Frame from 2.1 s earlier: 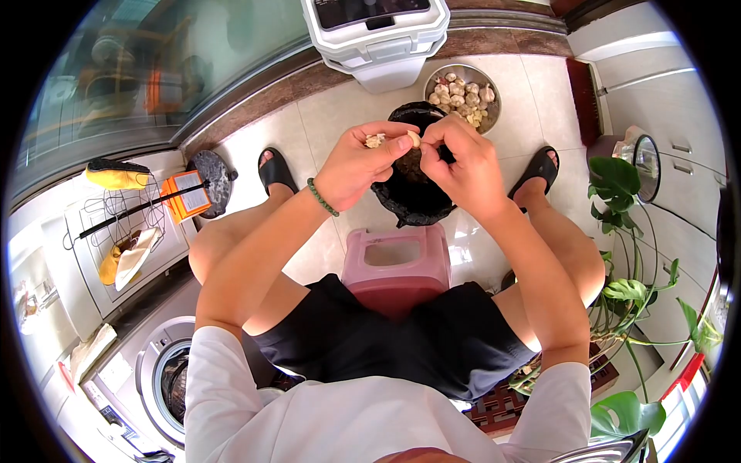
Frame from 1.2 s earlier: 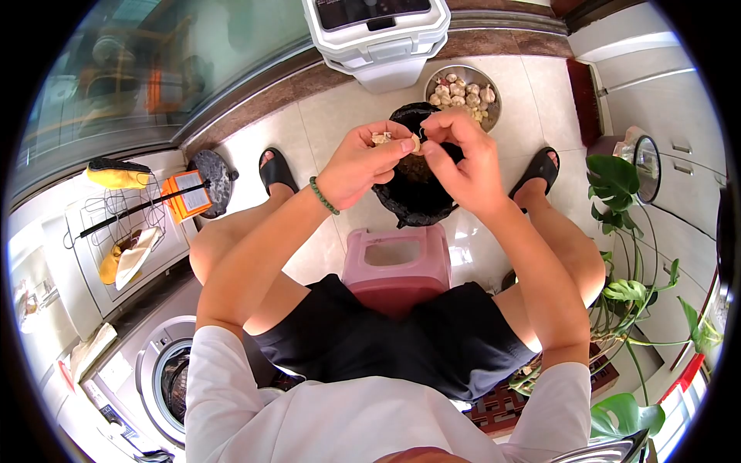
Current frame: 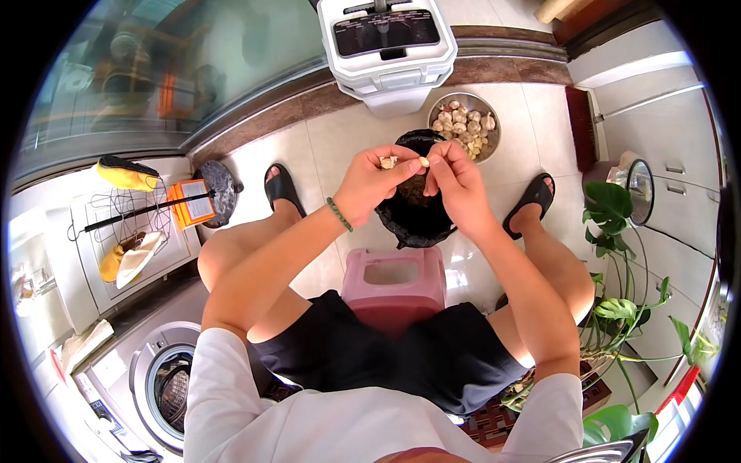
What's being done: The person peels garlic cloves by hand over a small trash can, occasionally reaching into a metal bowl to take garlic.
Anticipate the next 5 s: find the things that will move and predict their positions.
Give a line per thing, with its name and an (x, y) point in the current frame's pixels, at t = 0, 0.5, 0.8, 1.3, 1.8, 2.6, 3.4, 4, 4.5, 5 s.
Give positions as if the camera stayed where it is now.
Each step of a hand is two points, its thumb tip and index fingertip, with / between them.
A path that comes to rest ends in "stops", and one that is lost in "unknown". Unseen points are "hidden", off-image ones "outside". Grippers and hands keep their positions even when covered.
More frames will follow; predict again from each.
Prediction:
small garlic clove: (424, 162) (418, 163) (416, 158) (402, 150) (412, 165) (418, 172) (413, 169) (416, 168) (415, 166) (419, 173)
garlic clove with ragged papery skin: (388, 162) (387, 166) (384, 162) (375, 151) (384, 165) (389, 170) (385, 169) (386, 169) (385, 167) (385, 177)
left hand: (415, 164)/(418, 162) (415, 169)/(423, 159) (411, 162)/(422, 149) (398, 148)/(409, 143) (409, 167)/(417, 155) (414, 172)/(414, 174) (410, 167)/(419, 167) (411, 173)/(419, 164) (410, 170)/(418, 158) (407, 180)/(411, 170)
right hand: (430, 158)/(429, 165) (428, 161)/(427, 165) (453, 142)/(446, 148) (431, 180)/(429, 173) (427, 174)/(427, 164) (424, 178)/(426, 172) (427, 174)/(428, 169) (428, 175)/(434, 173) (435, 178)/(437, 177) (428, 174)/(420, 166)

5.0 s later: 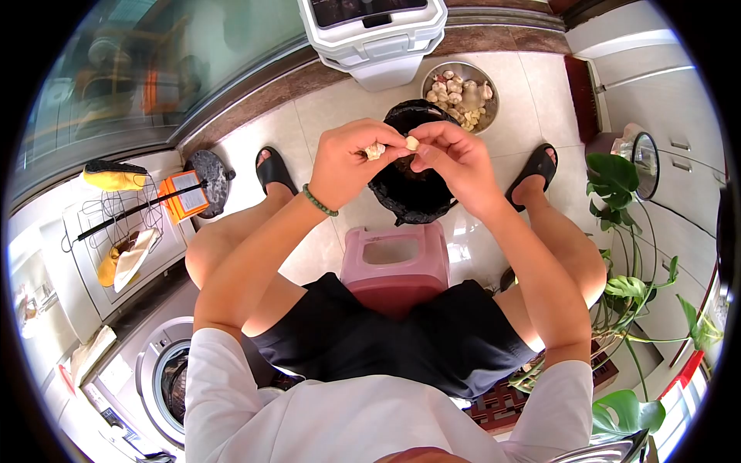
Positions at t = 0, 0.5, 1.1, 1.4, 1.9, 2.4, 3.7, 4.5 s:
small garlic clove: (411, 144) (408, 141) (409, 142) (411, 147) (408, 146) hidden (400, 130) (397, 139)
garlic clove with ragged papery skin: (374, 150) (370, 145) (374, 148) (380, 154) (379, 153) (382, 162) (362, 136) (370, 136)
left hand: (398, 152)/(402, 141) (397, 143)/(402, 132) (404, 151)/(409, 135) (405, 153)/(408, 140) (402, 156)/(402, 141) (403, 160)/(404, 149) (393, 133)/(396, 118) (395, 141)/(395, 139)
right hand: (421, 145)/(412, 136) (422, 147)/(412, 137) (422, 149)/(423, 143) (424, 152)/(428, 151) (425, 154)/(424, 145) (421, 154)/(421, 151) (425, 151)/(430, 143) (429, 174)/(417, 168)

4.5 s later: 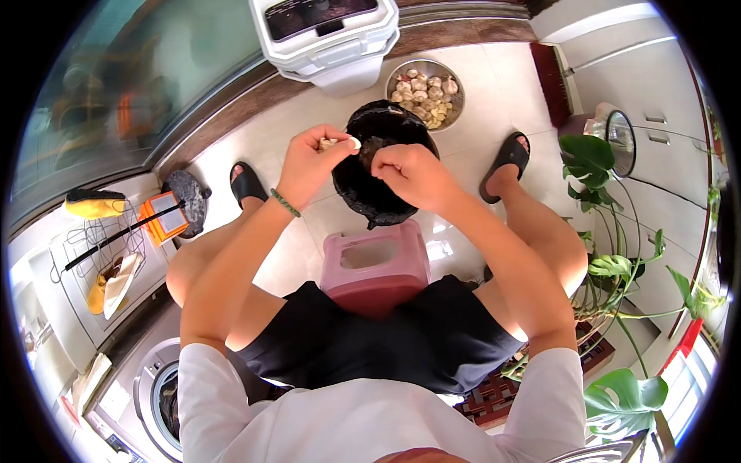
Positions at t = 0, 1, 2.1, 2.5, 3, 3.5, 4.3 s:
garlic clove with ragged papery skin: (328, 144) (343, 152) (374, 159) (378, 157) hidden hidden (359, 140)
left hand: (353, 145)/(353, 143) (363, 141)/(360, 164) (375, 170)/(379, 153) (378, 167)/(385, 152) (378, 156)/(391, 152) (364, 139)/(371, 158) (348, 126)/(368, 132)
right hand: (391, 174)/(378, 170) (463, 125)/(460, 123) (387, 164)/(386, 156) (386, 162)/(398, 165) (376, 144)/(389, 155) (373, 149)/(381, 161) (388, 142)/(393, 152)

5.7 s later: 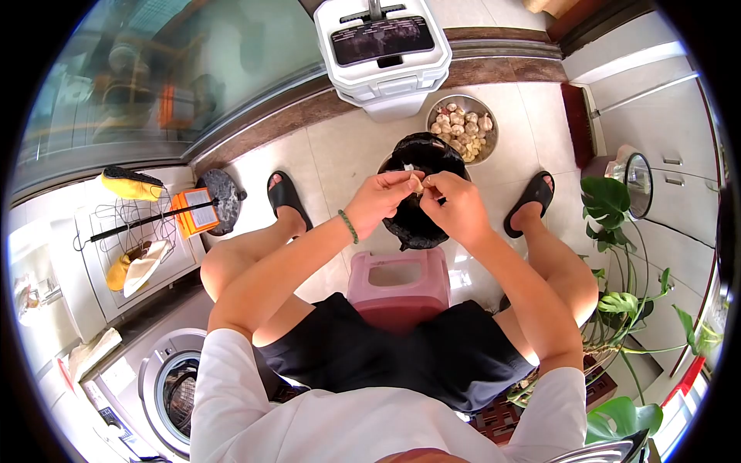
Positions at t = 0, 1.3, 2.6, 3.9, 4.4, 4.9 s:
garlic clove with ragged papery skin: (418, 182) (408, 183) (416, 202) (418, 182) stops
left hand: (415, 179)/(424, 179) (400, 167)/(418, 183) (415, 214)/(410, 207) (418, 195)/(425, 183) (419, 192)/(411, 177) (420, 196)/(417, 176)
right hand: (427, 192)/(429, 187) (441, 187)/(445, 189) (421, 207)/(427, 200) (427, 182)/(426, 178) (426, 183)/(428, 181) (424, 188)/(429, 187)

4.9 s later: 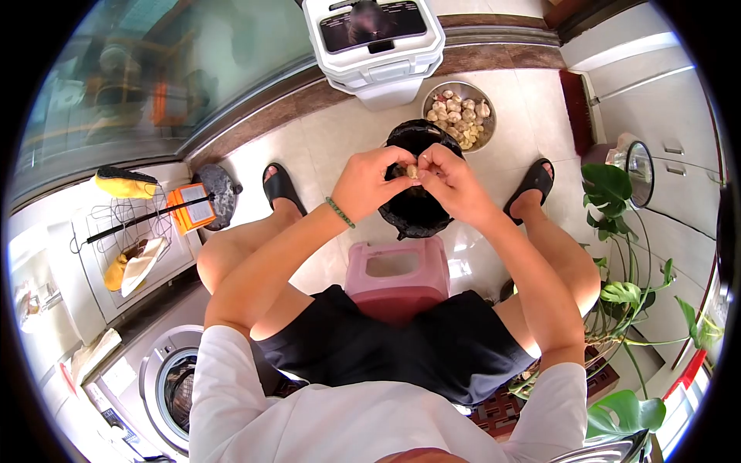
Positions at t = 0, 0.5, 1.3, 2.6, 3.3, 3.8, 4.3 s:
garlic clove with ragged papery skin: (412, 171) (415, 174) (415, 160) (407, 148) (411, 162) (412, 164) (413, 170)
left hand: (415, 182)/(411, 162) (416, 185)/(412, 177) (416, 171)/(426, 163) (400, 154)/(419, 141) (405, 164)/(413, 156) (412, 175)/(418, 161) (414, 179)/(423, 166)
right hand: (419, 175)/(424, 173) (421, 174)/(425, 175) (429, 163)/(425, 157) (430, 170)/(426, 161) (421, 165)/(418, 162) (425, 164)/(430, 148) (425, 174)/(424, 157)

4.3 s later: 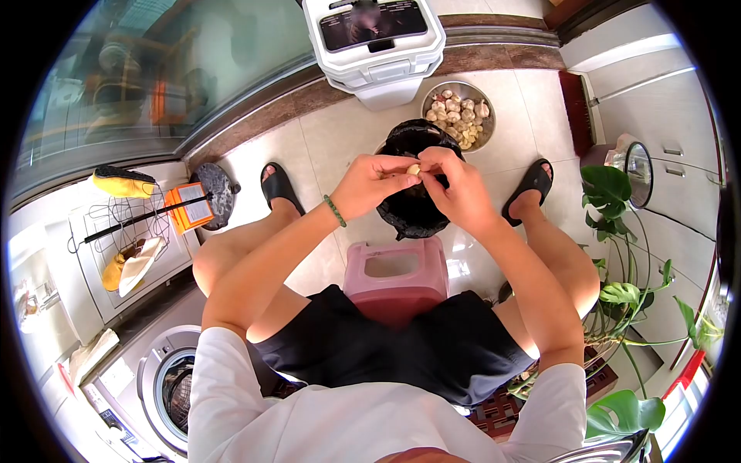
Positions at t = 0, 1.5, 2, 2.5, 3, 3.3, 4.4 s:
garlic clove with ragged papery skin: (413, 170) (413, 161) (413, 168) (415, 167) (408, 155) (400, 141) (411, 173)
left hand: (414, 179)/(423, 166) (406, 162)/(415, 153) (408, 166)/(416, 163) (413, 166)/(422, 161) (403, 154)/(412, 153) (395, 136)/(407, 135) (410, 166)/(416, 172)

